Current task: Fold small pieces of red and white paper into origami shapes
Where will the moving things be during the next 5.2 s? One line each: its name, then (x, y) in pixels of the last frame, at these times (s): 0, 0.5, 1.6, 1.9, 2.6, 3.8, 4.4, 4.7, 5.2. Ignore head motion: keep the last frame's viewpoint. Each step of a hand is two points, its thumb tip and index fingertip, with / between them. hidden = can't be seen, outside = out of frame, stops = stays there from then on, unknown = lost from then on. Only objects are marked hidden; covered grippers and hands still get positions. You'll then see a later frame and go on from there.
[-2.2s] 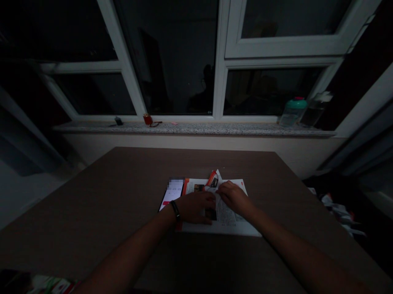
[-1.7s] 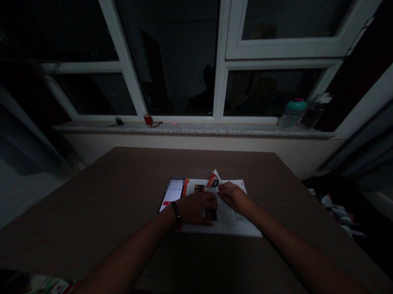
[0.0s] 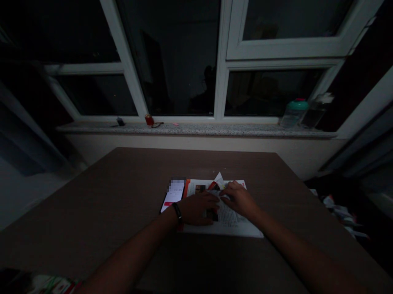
red and white origami paper: (217, 187) (216, 186) (215, 187) (215, 186) (217, 186) (211, 195) stops
left hand: (213, 226)/(220, 212) (212, 225)/(219, 212) (216, 220)/(220, 205) (216, 221)/(221, 206) (219, 214)/(219, 210) (208, 194)/(209, 190) (207, 193)/(208, 191) (204, 193)/(207, 189) (205, 191)/(205, 187)
right hand: (223, 198)/(221, 196) (228, 192)/(221, 193) (226, 195)/(219, 194) (225, 197)/(217, 195) (224, 196)/(219, 195) (219, 204)/(217, 204) (219, 206)/(217, 206) (217, 208)/(215, 208) (218, 204)/(217, 204)

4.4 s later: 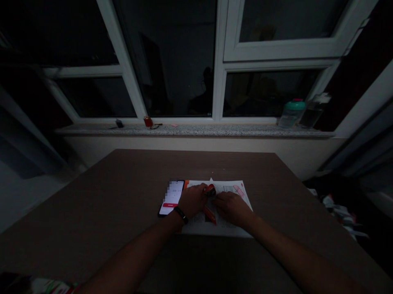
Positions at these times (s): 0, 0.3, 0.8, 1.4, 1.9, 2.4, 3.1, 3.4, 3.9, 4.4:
red and white origami paper: (210, 197) (209, 197) (210, 195) (215, 189) stops
left hand: (206, 194)/(207, 192) (203, 195)/(206, 190) (204, 193)/(204, 188) (214, 200)/(215, 191) (215, 209)/(218, 198) (215, 213)/(217, 201) (216, 216)/(221, 202) (216, 217)/(220, 203) (216, 220)/(222, 202) (215, 224)/(221, 209)
right hand: (218, 207)/(216, 208) (217, 209)/(215, 209) (217, 205)/(216, 205) (221, 200)/(219, 201) (222, 198)/(217, 196) (221, 197)/(216, 195) stops

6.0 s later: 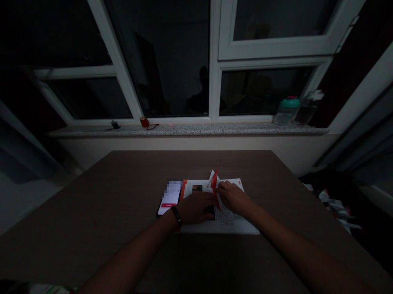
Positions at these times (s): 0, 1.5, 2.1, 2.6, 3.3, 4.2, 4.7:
left hand: (214, 220)/(220, 208) (211, 213)/(217, 201) (210, 210)/(213, 199) (207, 211)/(212, 198) (213, 223)/(217, 209) (215, 224)/(217, 207) (216, 214)/(218, 201)

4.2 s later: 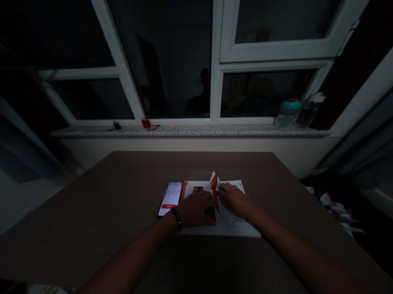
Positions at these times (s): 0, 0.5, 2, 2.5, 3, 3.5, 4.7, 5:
left hand: (216, 226)/(217, 209) (216, 216)/(219, 202) (213, 212)/(212, 199) (213, 215)/(215, 199) (212, 210)/(210, 199) (212, 212)/(213, 198) (213, 229)/(217, 204) (210, 225)/(215, 201)
right hand: (222, 198)/(215, 195) (220, 199)/(214, 197) (222, 198)/(219, 196) (220, 199)/(218, 201) (235, 194)/(225, 189) (234, 192)/(228, 186) (218, 198)/(217, 197) (218, 199)/(216, 197)

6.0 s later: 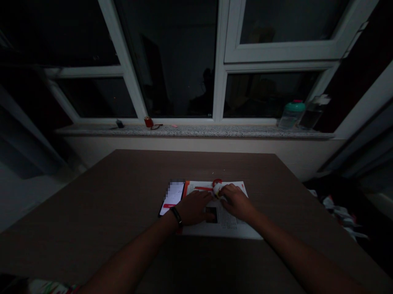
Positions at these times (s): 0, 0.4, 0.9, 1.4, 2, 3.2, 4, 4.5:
red and white origami paper: (216, 189) (208, 189) (210, 185) (212, 188) stops
left hand: (213, 219)/(215, 201) (206, 199)/(201, 194) (213, 210)/(214, 199) (210, 209)/(212, 196) (212, 213)/(213, 201) (218, 234)/(215, 202) (215, 228)/(215, 201) (218, 233)/(222, 207)
right hand: (224, 201)/(219, 198) (219, 211)/(211, 206) (224, 201)/(219, 200) (224, 201)/(215, 194) (220, 196)/(216, 196) (216, 198)/(216, 194) (216, 197)/(217, 196) (220, 193)/(215, 194)

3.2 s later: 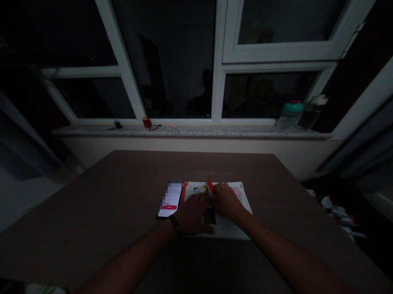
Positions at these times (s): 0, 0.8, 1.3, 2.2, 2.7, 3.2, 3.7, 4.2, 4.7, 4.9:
red and white origami paper: (209, 189) (209, 189) (211, 190) (211, 197) (211, 198) (211, 198) (211, 195) (210, 194) (210, 191) (210, 190)
left hand: (216, 235)/(213, 203) (213, 229)/(214, 201) (216, 234)/(220, 207) (205, 210)/(209, 199) (204, 212)/(211, 201) (205, 212)/(212, 201) (207, 203)/(212, 199) (211, 204)/(211, 203) (215, 207)/(213, 206) (214, 210)/(215, 211)
right hand: (214, 199)/(214, 194) (215, 197)/(216, 196) (219, 193)/(214, 194) (218, 196)/(215, 195) (222, 201)/(215, 201) (222, 203)/(214, 201) (220, 200)/(212, 197) stops

